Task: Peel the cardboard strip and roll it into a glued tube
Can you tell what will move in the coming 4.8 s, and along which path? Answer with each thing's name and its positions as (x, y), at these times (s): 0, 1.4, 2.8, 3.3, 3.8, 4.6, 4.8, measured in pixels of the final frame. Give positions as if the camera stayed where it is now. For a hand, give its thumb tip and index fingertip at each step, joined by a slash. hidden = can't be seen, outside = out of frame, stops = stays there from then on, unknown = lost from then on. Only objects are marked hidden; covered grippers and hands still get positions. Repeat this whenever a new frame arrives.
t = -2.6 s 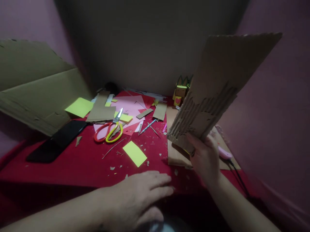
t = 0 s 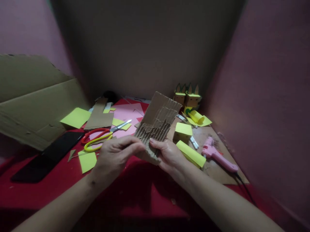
peeled cardboard strip: (157, 126) (149, 135) (143, 135) (142, 136) (145, 131) (140, 123) (143, 125)
left hand: (144, 143)/(144, 149) (139, 143)/(135, 135) (141, 139)/(140, 140) (139, 139)/(139, 142) (134, 141)/(132, 147) (139, 147)/(143, 146) (140, 147)/(143, 146)
right hand: (149, 140)/(149, 135) (140, 154)/(140, 143) (132, 167)/(149, 132) (134, 167)/(143, 150) (138, 163)/(146, 147) (143, 156)/(147, 140) (147, 148)/(148, 143)

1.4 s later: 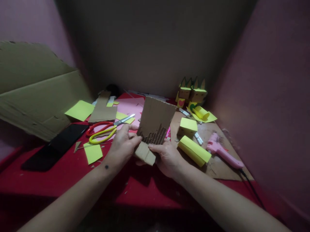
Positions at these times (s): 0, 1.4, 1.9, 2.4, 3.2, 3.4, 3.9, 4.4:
peeled cardboard strip: (154, 129) (148, 128) (147, 129) (150, 124) (145, 116) (148, 118) (140, 118) (146, 125)
left hand: (144, 136)/(139, 129) (146, 132)/(145, 134) (144, 132)/(144, 135) (139, 133)/(137, 139) (144, 139)/(148, 139) (145, 140)/(148, 139) (137, 135)/(140, 131) (144, 145)/(147, 142)
right hand: (145, 147)/(145, 137) (138, 159)/(154, 125) (140, 160)/(148, 144) (143, 156)/(151, 140) (148, 149)/(152, 133) (152, 141)/(153, 137) (151, 132)/(154, 136) (148, 144)/(148, 141)

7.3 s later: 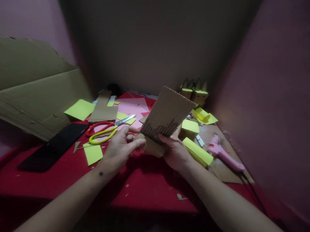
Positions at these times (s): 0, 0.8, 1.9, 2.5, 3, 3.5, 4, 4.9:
peeled cardboard strip: (165, 121) (160, 131) (161, 130) (158, 126) (157, 124) (157, 124) (158, 126) (155, 117)
left hand: (147, 139)/(140, 133) (144, 136)/(139, 132) (148, 142)/(145, 135) (151, 137)/(150, 138) (152, 135)/(150, 139) (154, 137)/(152, 137) (148, 132)/(147, 141) (150, 122)/(148, 134)
right hand: (158, 135)/(155, 130) (147, 156)/(145, 142) (149, 151)/(146, 139) (146, 156)/(150, 138) (148, 150)/(150, 139) (153, 143)/(151, 138) (156, 139)/(154, 138) (149, 141)/(155, 126)

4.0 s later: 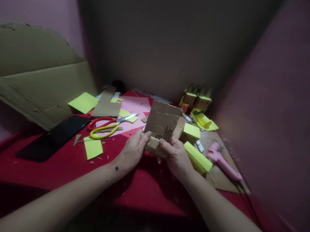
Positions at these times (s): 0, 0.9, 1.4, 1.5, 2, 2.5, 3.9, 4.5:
peeled cardboard strip: (161, 128) (160, 118) (163, 116) (164, 116) (158, 117) (154, 115) (165, 115) (159, 120)
left hand: (151, 132)/(149, 141) (155, 123)/(151, 134) (158, 119)/(155, 128) (158, 119)/(157, 129) (154, 120)/(153, 130) (149, 117)/(148, 128) (149, 119)/(151, 130) (157, 140)/(163, 132)
right hand: (159, 140)/(157, 138) (152, 141)/(159, 127) (169, 118)/(163, 124) (170, 118)/(164, 126) (159, 128)/(162, 125) (169, 127)/(167, 122) (168, 132)/(166, 122) (163, 138)/(159, 128)

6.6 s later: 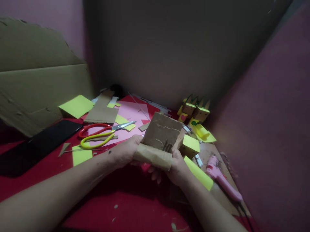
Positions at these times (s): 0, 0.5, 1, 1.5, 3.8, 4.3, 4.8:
peeled cardboard strip: (160, 142) (161, 138) (162, 140) (158, 138) (156, 128) (148, 127) (158, 136)
left hand: (160, 159)/(156, 164) (158, 157)/(165, 143) (154, 149)/(159, 145) (150, 157)/(149, 159) unknown
right hand: (154, 160)/(150, 163) (156, 158)/(150, 154) (155, 157)/(151, 154) (156, 157)/(152, 155) (166, 147)/(163, 150) (178, 138)/(173, 145) (167, 152)/(161, 155)

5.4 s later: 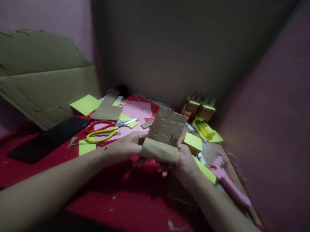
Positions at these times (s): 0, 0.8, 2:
peeled cardboard strip: (164, 136) (165, 142) (170, 142)
left hand: (154, 157)/(160, 150) (153, 157)/(155, 154) (152, 153)/(154, 156)
right hand: (160, 154)/(156, 152) (158, 160)/(156, 163) (165, 157)/(160, 161)

